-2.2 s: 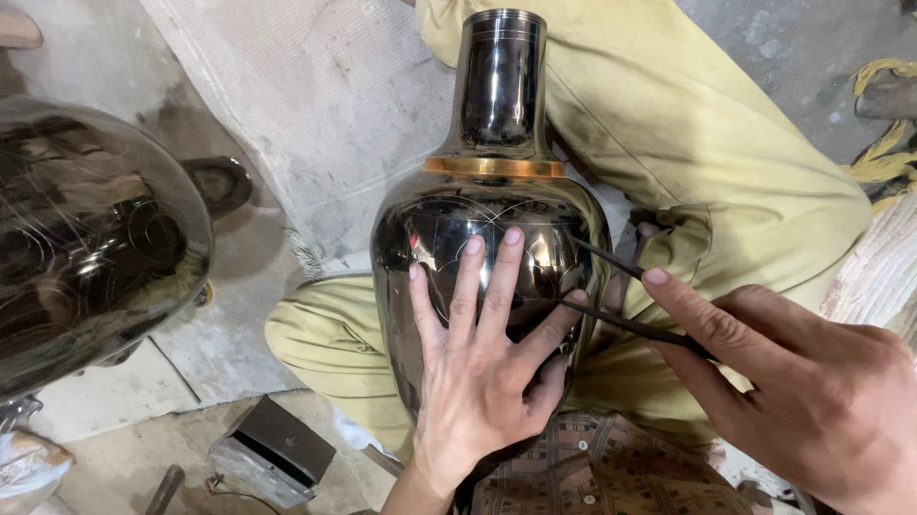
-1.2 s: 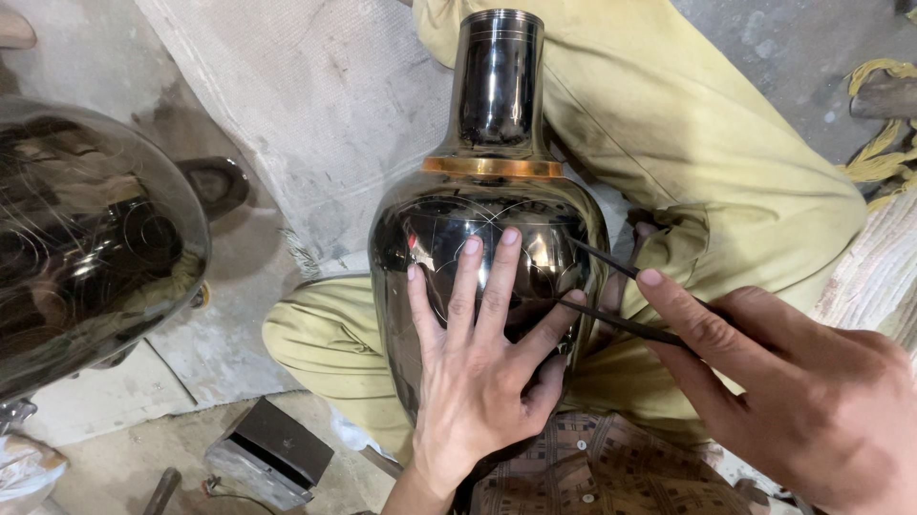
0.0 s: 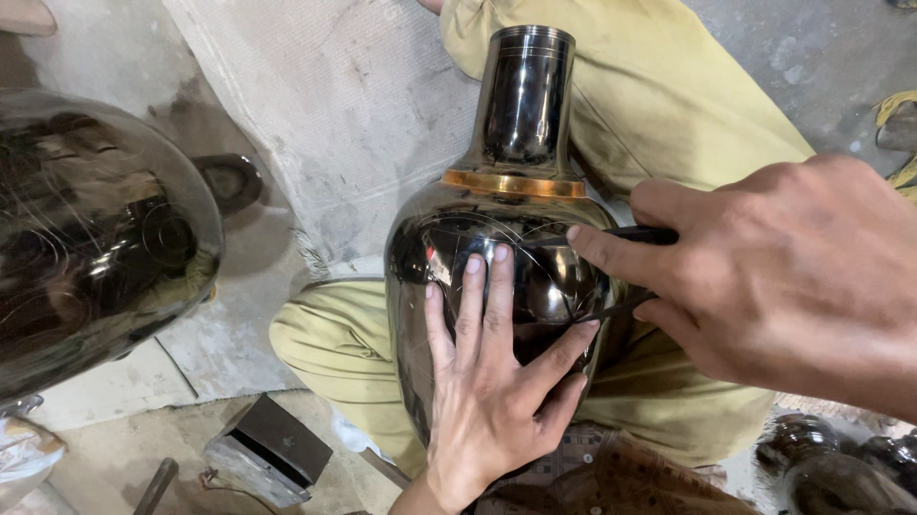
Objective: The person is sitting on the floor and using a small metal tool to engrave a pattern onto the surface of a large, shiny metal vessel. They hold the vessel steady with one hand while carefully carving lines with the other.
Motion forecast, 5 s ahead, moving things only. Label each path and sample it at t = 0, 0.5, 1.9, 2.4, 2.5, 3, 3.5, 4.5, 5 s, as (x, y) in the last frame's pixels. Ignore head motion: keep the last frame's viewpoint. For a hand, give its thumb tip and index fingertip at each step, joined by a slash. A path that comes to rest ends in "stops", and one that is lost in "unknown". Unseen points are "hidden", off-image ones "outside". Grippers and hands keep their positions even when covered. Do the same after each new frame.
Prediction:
shiny black vase with copper neck band: (504, 282) (508, 283) (525, 287) (512, 299) (511, 296) (493, 343) (483, 353) (487, 350) (494, 323)
black metal divider compass: (645, 262) (657, 263) (691, 319) (672, 309) (671, 312) (603, 365) (580, 354) (597, 357) (613, 345)
left hand: (582, 375)/(593, 320) (581, 378)/(575, 324) (581, 376)/(581, 323) (570, 379)/(573, 326) (561, 380)/(563, 325) (462, 374)/(467, 313) (473, 376)/(481, 316) (493, 375)/(501, 303) (507, 357)/(560, 306)
right hand: (659, 314)/(588, 241) (664, 320)/(616, 234) (657, 347)/(669, 260) (654, 347)/(653, 259) (662, 344)/(643, 241) (577, 419)/(590, 364) (581, 411)/(591, 359) (627, 394)/(605, 352) (625, 390)/(651, 334)

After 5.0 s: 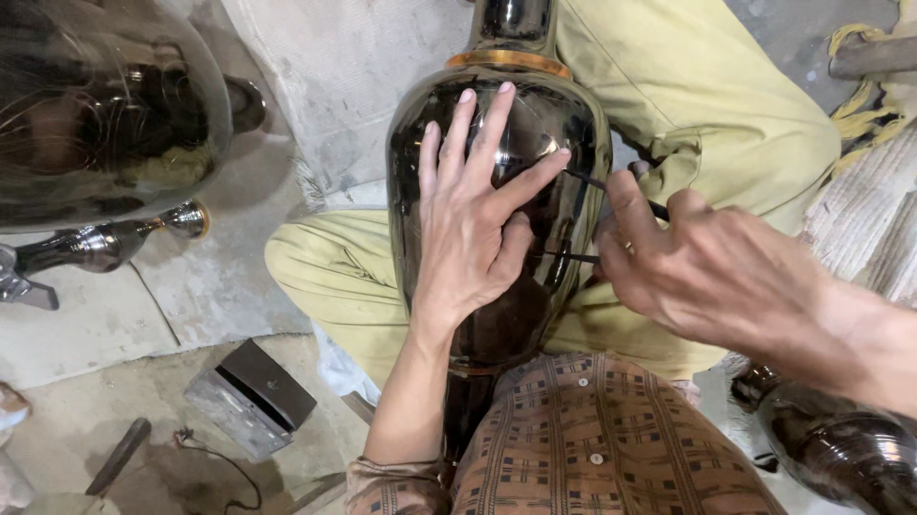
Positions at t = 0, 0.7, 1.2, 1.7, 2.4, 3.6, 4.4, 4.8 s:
shiny black vase with copper neck band: (497, 183) (510, 178) (511, 180) (513, 199) (498, 219) (504, 169) stops
black metal divider compass: (609, 223) (622, 212) (630, 209) (686, 148) (673, 202) (666, 202) (656, 207) (657, 207)
left hand: (509, 225)/(561, 156) (513, 221)/(569, 166) (511, 218)/(567, 163) (413, 158)/(402, 116) (388, 183)/(430, 170) (570, 254)/(585, 195) stops
right hand: (622, 262)/(644, 211) (662, 219)/(624, 173) (645, 227)/(604, 168) (661, 153)/(647, 140) (661, 191)/(638, 173) (662, 245)/(670, 158) (661, 249)/(664, 169) (658, 250)/(665, 167)

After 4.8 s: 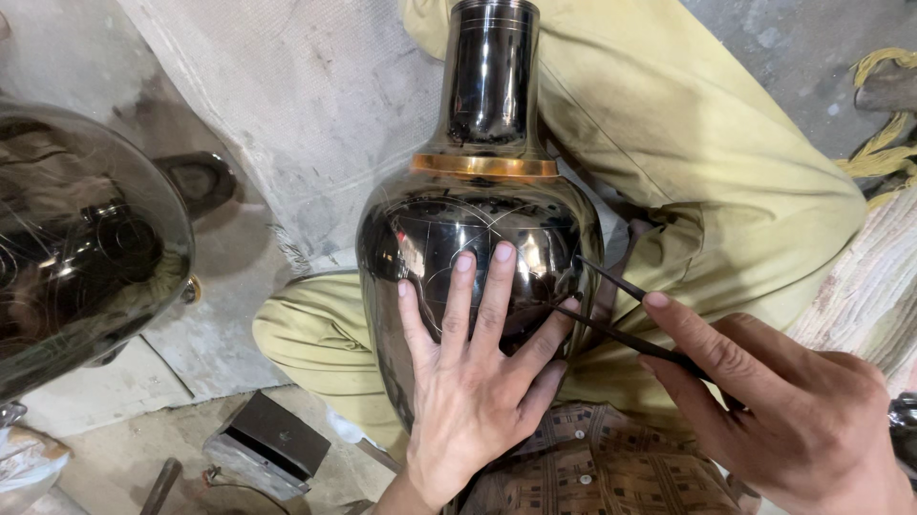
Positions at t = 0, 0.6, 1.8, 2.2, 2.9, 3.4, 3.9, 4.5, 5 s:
shiny black vase with copper neck band: (480, 269) (479, 268) (475, 278) (473, 276) (479, 280) (481, 283) (462, 328) (424, 352) (429, 342)
black metal divider compass: (653, 329) (652, 329) (614, 273) (613, 268) (654, 301) (643, 304) (594, 340) (538, 331) (540, 332)
left hand: (559, 368)/(570, 310) (559, 367)/(571, 310) (560, 370)/(567, 318) (561, 368)/(565, 318) (560, 375)/(550, 323) (557, 366)/(547, 314) (464, 400)/(432, 300) (419, 383)/(407, 282) (436, 380)/(430, 283)
right hand: (654, 369)/(663, 292) (658, 377)/(659, 294) (619, 321)/(550, 242) (630, 318)/(564, 247) (639, 341)/(628, 244) (630, 339)/(626, 254) (601, 387)/(548, 319) (537, 387)/(535, 330) (539, 365)/(545, 330)

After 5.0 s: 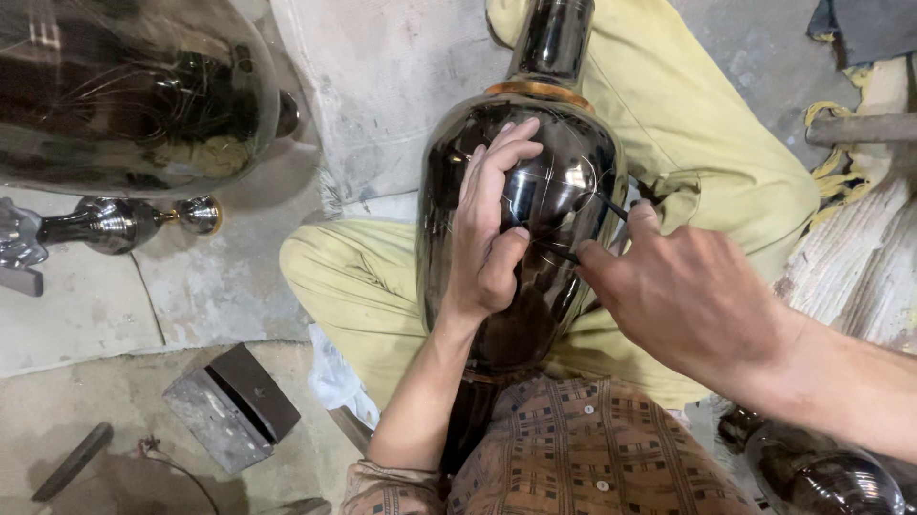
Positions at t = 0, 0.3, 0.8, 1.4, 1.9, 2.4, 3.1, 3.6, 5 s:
shiny black vase with copper neck band: (519, 203) (519, 202) (527, 200) (528, 193) (537, 192) (540, 196) (512, 223) (504, 234) (530, 190)
black metal divider compass: (599, 233) (600, 238) (607, 234) (615, 256) (631, 245) (633, 242) (641, 213) (680, 234) (676, 229)
left hand: (521, 236)/(529, 152) (526, 224)/(536, 143) (540, 238)/(581, 171) (539, 238)/(590, 185) (542, 235)/(594, 185) (541, 236)/(595, 184) (427, 181)/(420, 147) (403, 201)/(441, 196) (588, 273)/(606, 220)
right hand: (600, 255)/(598, 241) (637, 250)/(610, 242) (615, 270)/(604, 216) (607, 289)/(614, 198) (644, 282)/(615, 193) (675, 225)/(608, 188) (636, 208)/(621, 213) (669, 241)/(655, 234) (671, 270)/(684, 190)

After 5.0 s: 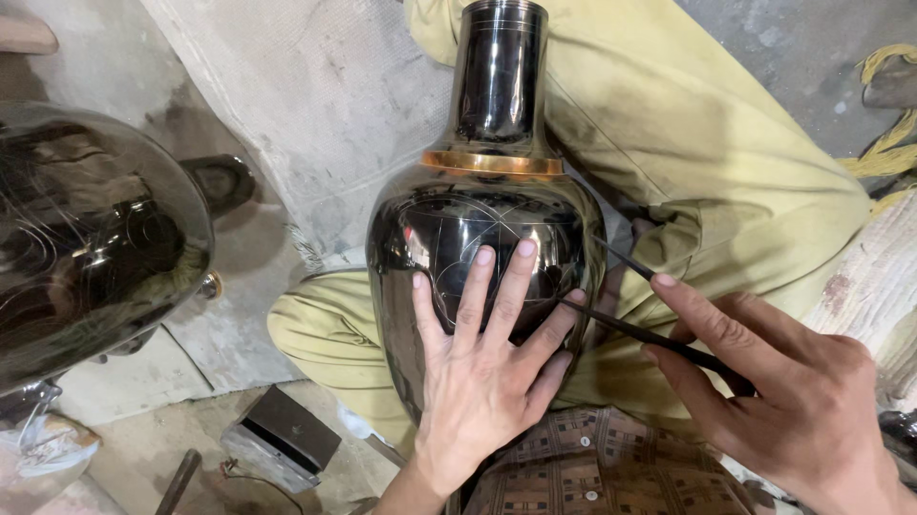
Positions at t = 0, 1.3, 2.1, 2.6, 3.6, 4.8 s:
shiny black vase with copper neck band: (487, 266) (483, 266) (484, 271) (481, 274) (484, 272) (479, 298)
black metal divider compass: (662, 315) (660, 319) (645, 281) (608, 252) (640, 274) (637, 279)
left hand: (563, 358)/(577, 301) (562, 357)/(576, 300) (562, 356)/(566, 300) (560, 358)/(568, 299) (555, 353)/(549, 311) (546, 355)/(537, 299)
right hand: (661, 358)/(667, 273) (665, 361)/(661, 279) (644, 330)/(598, 246) (633, 296)/(561, 233) (630, 314)/(618, 232) (602, 298)/(620, 236)

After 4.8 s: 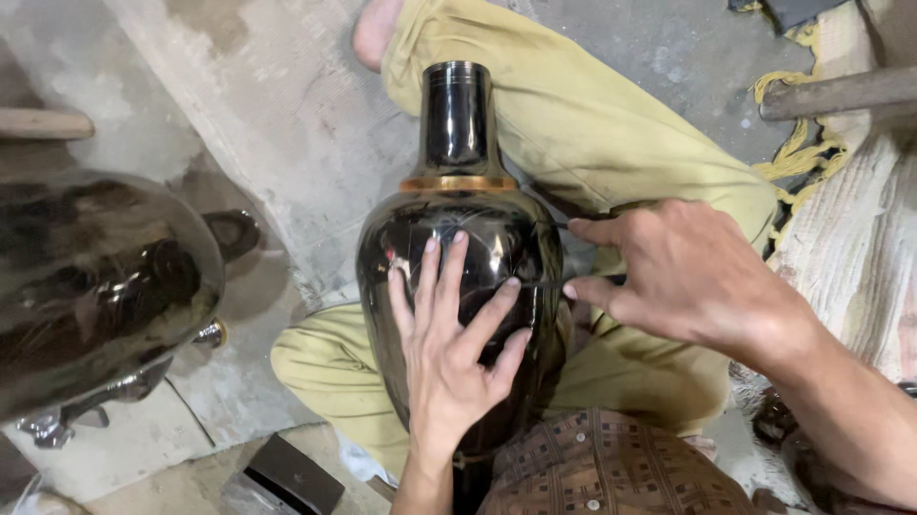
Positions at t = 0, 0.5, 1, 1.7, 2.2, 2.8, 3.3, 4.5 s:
shiny black vase with copper neck band: (461, 289) (436, 299) (426, 303) (425, 301) (439, 282) (445, 276) (454, 279) (461, 288)
black metal divider compass: (596, 263) (532, 290) (509, 301) (531, 295) (529, 309) (549, 311) (561, 288) (603, 208)
left hand: (526, 337)/(511, 283) (369, 325)/(384, 236) (370, 323)/(390, 237) (381, 323)/(419, 245) (470, 300)/(488, 247) (468, 310)/(498, 256) (469, 314)/(500, 257) (354, 272)/(352, 224)
right hand: (568, 280)/(578, 231) (526, 349)/(522, 298) (490, 342)/(544, 330) (538, 331)/(571, 301) (510, 336)/(543, 266) (536, 334)/(534, 262) (557, 316)/(532, 251) (582, 211)/(585, 193)

